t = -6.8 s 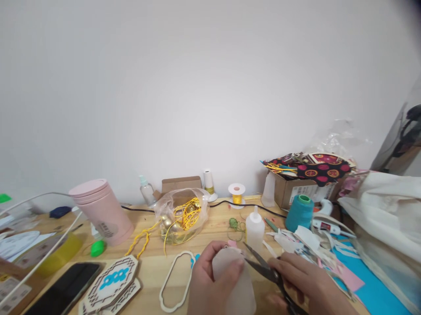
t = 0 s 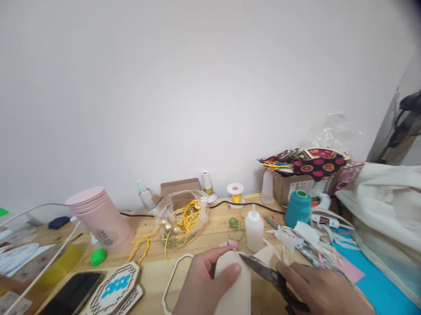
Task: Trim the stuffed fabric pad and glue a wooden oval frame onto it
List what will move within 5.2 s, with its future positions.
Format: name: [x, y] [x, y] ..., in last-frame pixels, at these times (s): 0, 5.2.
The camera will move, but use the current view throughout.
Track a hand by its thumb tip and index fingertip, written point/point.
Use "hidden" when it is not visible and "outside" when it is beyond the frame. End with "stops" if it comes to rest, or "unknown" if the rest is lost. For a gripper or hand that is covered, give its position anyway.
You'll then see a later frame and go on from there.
left hand: [241, 261]/[239, 247] [246, 264]/[244, 257]

